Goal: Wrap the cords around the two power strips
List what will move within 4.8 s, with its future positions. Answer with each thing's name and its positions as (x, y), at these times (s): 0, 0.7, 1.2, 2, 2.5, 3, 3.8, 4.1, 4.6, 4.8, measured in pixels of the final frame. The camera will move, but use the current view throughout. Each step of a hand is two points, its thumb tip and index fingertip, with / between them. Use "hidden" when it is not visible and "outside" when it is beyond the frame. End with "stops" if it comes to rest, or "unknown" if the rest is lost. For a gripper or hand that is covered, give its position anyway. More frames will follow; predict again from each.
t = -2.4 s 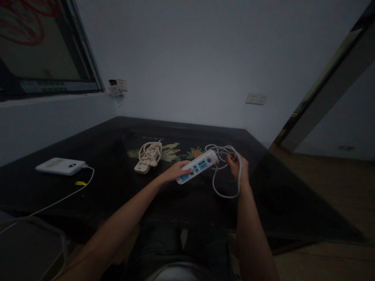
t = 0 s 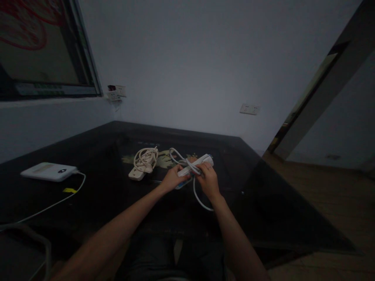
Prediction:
white power strip with blue sockets and cord: (195, 169) (184, 162) (182, 162) (179, 161) (180, 162) (179, 159) (181, 162) stops
left hand: (190, 176)/(185, 173) (181, 164)/(183, 166) (173, 158)/(183, 164) (170, 158)/(180, 162) (174, 160)/(179, 164) unknown
right hand: (196, 171)/(193, 168) (207, 165)/(207, 168) (205, 172)/(206, 174) (204, 182)/(203, 182) (204, 189)/(200, 185) (202, 185)/(203, 183) (213, 171)/(212, 159) (214, 169)/(212, 159) stops

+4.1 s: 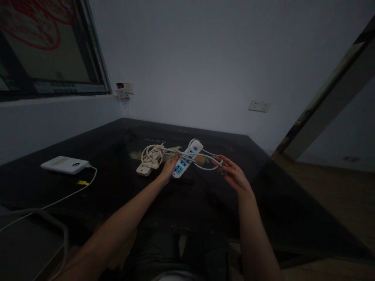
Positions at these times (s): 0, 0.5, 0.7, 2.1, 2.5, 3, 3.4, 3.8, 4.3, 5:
right hand: (222, 166)/(220, 156) (222, 163)/(219, 155) (221, 166)/(219, 156) (205, 170)/(206, 169) (205, 176)/(207, 171) (210, 185)/(213, 181) (208, 180)/(211, 179) (204, 178)/(204, 176) (207, 175)/(209, 173) (224, 169)/(225, 165)

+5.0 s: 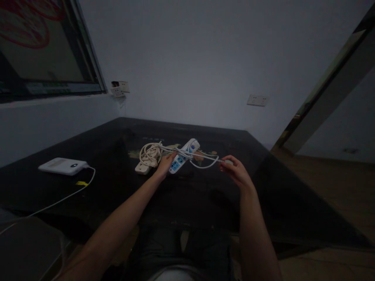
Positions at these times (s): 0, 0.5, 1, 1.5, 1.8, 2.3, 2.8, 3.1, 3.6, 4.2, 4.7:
white power strip with blue sockets and cord: (184, 156) (184, 155) (185, 156) (187, 154) (192, 157) (197, 161) (197, 163) (198, 161) (189, 148) (192, 147) (183, 143)
left hand: (177, 153)/(179, 159) (178, 154)/(182, 156) (184, 160)/(180, 153) (186, 163)/(181, 150) (188, 168)/(186, 151) (190, 181)/(194, 154) (194, 171)/(195, 157) (193, 169)/(194, 155) (183, 157)/(183, 147) (182, 159)/(184, 147) (180, 152)/(177, 144)
right hand: (222, 164)/(223, 161) (213, 183)/(210, 168) (204, 176)/(203, 167) (211, 172)/(206, 171) (227, 161)/(219, 169) (211, 158)/(210, 167) (200, 154)/(200, 163) (200, 156)/(198, 163) (200, 175)/(197, 174) (206, 155)/(208, 156) (214, 147)/(211, 146)

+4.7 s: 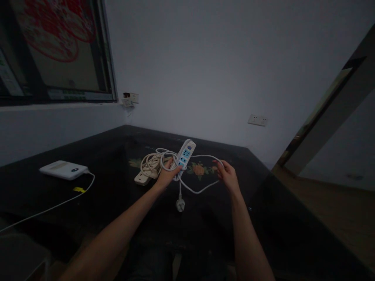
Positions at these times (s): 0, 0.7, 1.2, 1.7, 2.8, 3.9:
white power strip with blue sockets and cord: (185, 157) (198, 174) (205, 185) (199, 169) (186, 160) (192, 162)
left hand: (182, 166)/(179, 157) (187, 183)/(193, 170) (187, 192)/(198, 181) (188, 179)/(192, 167) (182, 166)/(181, 159) (184, 171)/(186, 165)
right hand: (216, 164)/(213, 163) (221, 152)/(218, 154) (201, 163)/(199, 168) (201, 172)/(200, 170) (182, 211)/(183, 192) (197, 178)/(193, 174)

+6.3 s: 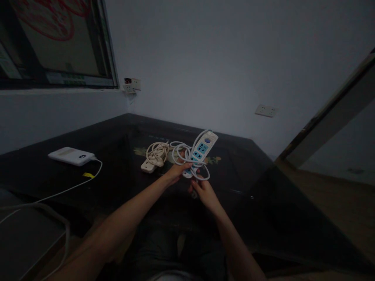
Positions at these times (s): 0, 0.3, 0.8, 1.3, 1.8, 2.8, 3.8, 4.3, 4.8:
white power strip with blue sockets and cord: (200, 153) (201, 154) (204, 158) (201, 155) (208, 164) (202, 169) (204, 169) (199, 161) (205, 171)
left hand: (194, 165)/(195, 155) (196, 167)/(194, 151) (198, 171)/(197, 152) (197, 168)/(195, 150) (202, 180)/(201, 155) (202, 182)/(204, 172) (202, 181)/(203, 163) (200, 170)/(199, 158) (203, 181)/(204, 166)
right hand: (191, 182)/(189, 183) (205, 183)/(202, 188) (221, 188)/(217, 191) (268, 188)/(247, 175) (236, 160)/(234, 158) (203, 152)/(201, 152) (209, 154)/(205, 152) (221, 152)/(218, 151) (206, 150)/(201, 139)

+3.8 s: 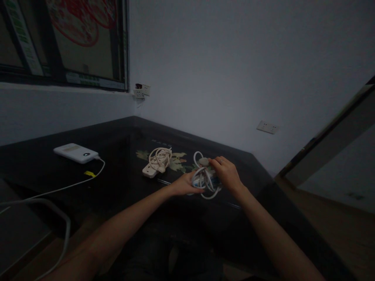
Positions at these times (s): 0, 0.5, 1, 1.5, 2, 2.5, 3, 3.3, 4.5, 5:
white power strip with blue sockets and cord: (206, 180) (201, 171) (207, 182) (209, 182) (209, 187) (208, 187) (189, 182) (182, 175) (184, 171) (182, 170)
left hand: (204, 192)/(206, 173) (202, 180)/(201, 168) (204, 192)/(205, 176) (203, 195)/(205, 183) (202, 198)/(206, 187) (203, 199)/(208, 186) (191, 184)/(191, 176) (183, 176)/(183, 173) (181, 169)/(176, 163) (168, 169)/(170, 166)
right hand: (212, 165)/(208, 163) (224, 164)/(221, 163) (210, 161)/(206, 149) (206, 164)/(202, 152) (204, 163)/(198, 159) (202, 167)/(199, 162) (183, 163)/(184, 158) (173, 160)/(174, 156) (194, 168)/(195, 165) (182, 174)/(189, 163)

